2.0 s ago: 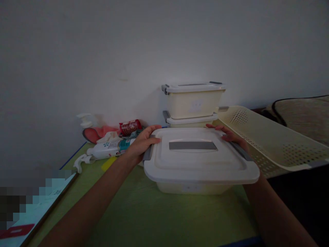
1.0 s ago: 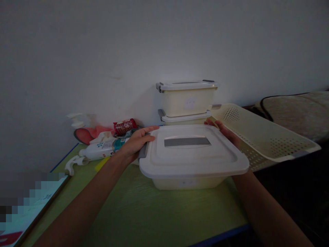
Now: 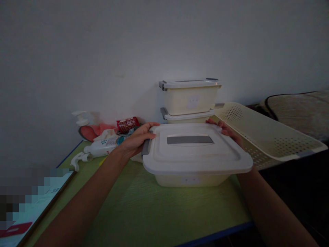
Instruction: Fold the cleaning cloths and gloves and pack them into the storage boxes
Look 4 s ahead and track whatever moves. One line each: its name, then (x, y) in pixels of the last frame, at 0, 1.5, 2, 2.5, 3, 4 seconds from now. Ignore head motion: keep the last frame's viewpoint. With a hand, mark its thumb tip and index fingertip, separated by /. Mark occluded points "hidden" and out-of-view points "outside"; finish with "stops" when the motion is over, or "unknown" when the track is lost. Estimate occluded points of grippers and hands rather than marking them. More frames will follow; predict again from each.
white box lid with grey handle: (193, 145) (194, 145) (194, 145) (192, 143) (191, 143) (196, 125)
cream storage box: (193, 167) (194, 166) (194, 166) (191, 164) (188, 161) (188, 161)
left hand: (158, 137)/(159, 125) (149, 139)/(154, 127) (149, 139)/(154, 135) (149, 138)/(152, 135) (142, 155)/(143, 137) (154, 153)/(147, 122)
right hand: (221, 130)/(221, 126) (222, 130)/(221, 126) (223, 130)/(222, 126) (220, 130)/(216, 123) (242, 145)/(230, 136) (265, 149)/(252, 121)

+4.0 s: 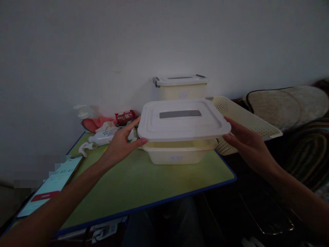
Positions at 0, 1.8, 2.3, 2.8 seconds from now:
white box lid with grey handle: (181, 117) (182, 77) stops
left hand: (148, 138)/(143, 115) (166, 81)/(163, 85) stops
right hand: (222, 134)/(220, 115) (206, 68)/(205, 77) stops

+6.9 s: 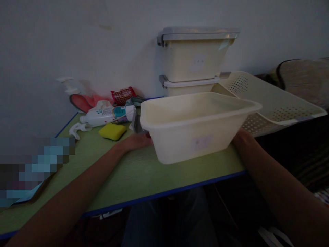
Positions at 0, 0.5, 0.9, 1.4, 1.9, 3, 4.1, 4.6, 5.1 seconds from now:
cream storage box: hidden (187, 110) (185, 106) (185, 105) (186, 105) (204, 113) (208, 110) stops

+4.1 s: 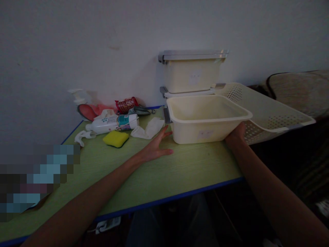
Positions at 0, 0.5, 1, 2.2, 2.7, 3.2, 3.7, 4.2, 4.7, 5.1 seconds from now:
white disposable glove: (148, 129) (148, 129) (148, 129) (151, 124) (149, 124) (145, 133) stops
white disposable glove: (106, 115) (106, 115) (106, 115) (106, 115) (106, 115) (101, 119) (104, 117) (97, 119) (89, 120) (88, 119)
left hand: (174, 151)/(168, 124) (175, 151)/(167, 125) (172, 148)/(170, 129) (148, 134)/(153, 134) (152, 135)/(152, 134) (115, 121)/(119, 118) (121, 126)/(124, 119) (117, 122)/(118, 115) (116, 118)/(118, 113) (113, 120)/(113, 113)
right hand: (227, 114)/(218, 114) (232, 116)/(227, 111) (237, 126)/(236, 124) (160, 134)/(150, 128) (156, 134)/(151, 134) (156, 135)/(151, 134) (155, 136)/(150, 133) (156, 136)/(149, 133) (155, 138)/(149, 140) (155, 139)/(151, 144)

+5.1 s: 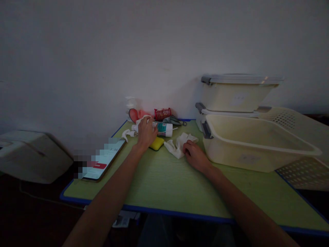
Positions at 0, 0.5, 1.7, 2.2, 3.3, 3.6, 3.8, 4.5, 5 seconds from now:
white bottle with teal label: (157, 130) (157, 130) (157, 130) (157, 130) (159, 130) (158, 130) (157, 129) (176, 129) (176, 128)
left hand: (155, 126)/(155, 120) (162, 112)/(162, 108) (164, 120)/(162, 113) (163, 122)/(159, 112) (159, 123)/(158, 123) (147, 134)/(148, 122) (148, 132)/(146, 122) (166, 122)/(163, 124) (167, 129)/(162, 121)
right hand: (188, 151)/(184, 155) (185, 150)/(182, 154) (184, 150)/(182, 154) (184, 150)/(181, 154) (183, 150)/(182, 154) (184, 150)/(182, 154) (184, 150)/(182, 154) (184, 150)/(181, 154) (185, 149)/(178, 147)

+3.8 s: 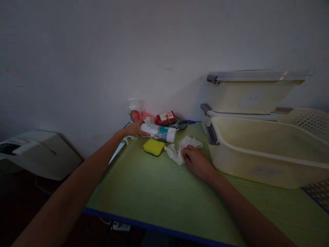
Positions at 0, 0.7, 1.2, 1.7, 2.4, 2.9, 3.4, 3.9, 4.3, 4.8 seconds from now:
white disposable glove: (182, 150) (181, 152) (180, 150) (189, 144) stops
white bottle with teal label: (158, 132) (179, 132) stops
yellow sponge: (154, 147) (154, 147) (154, 147) (156, 146) (164, 148) stops
pink cleaning cloth: (140, 116) (140, 116) (140, 116) (140, 116) (140, 116) (140, 116) (140, 116) (141, 118) (144, 117) (150, 113)
left hand: (149, 135)/(148, 124) (168, 125)/(166, 126) (170, 132)/(164, 123) (166, 124)/(165, 123) (161, 121)/(162, 122) (161, 120)/(163, 121) (159, 122)/(157, 117) (155, 119)/(153, 117) (154, 117)/(153, 114) (150, 104)/(150, 102)
right hand: (187, 155)/(184, 160) (187, 156)/(184, 160) (188, 155)/(181, 152) (169, 167)/(161, 152) (174, 161)/(169, 152) stops

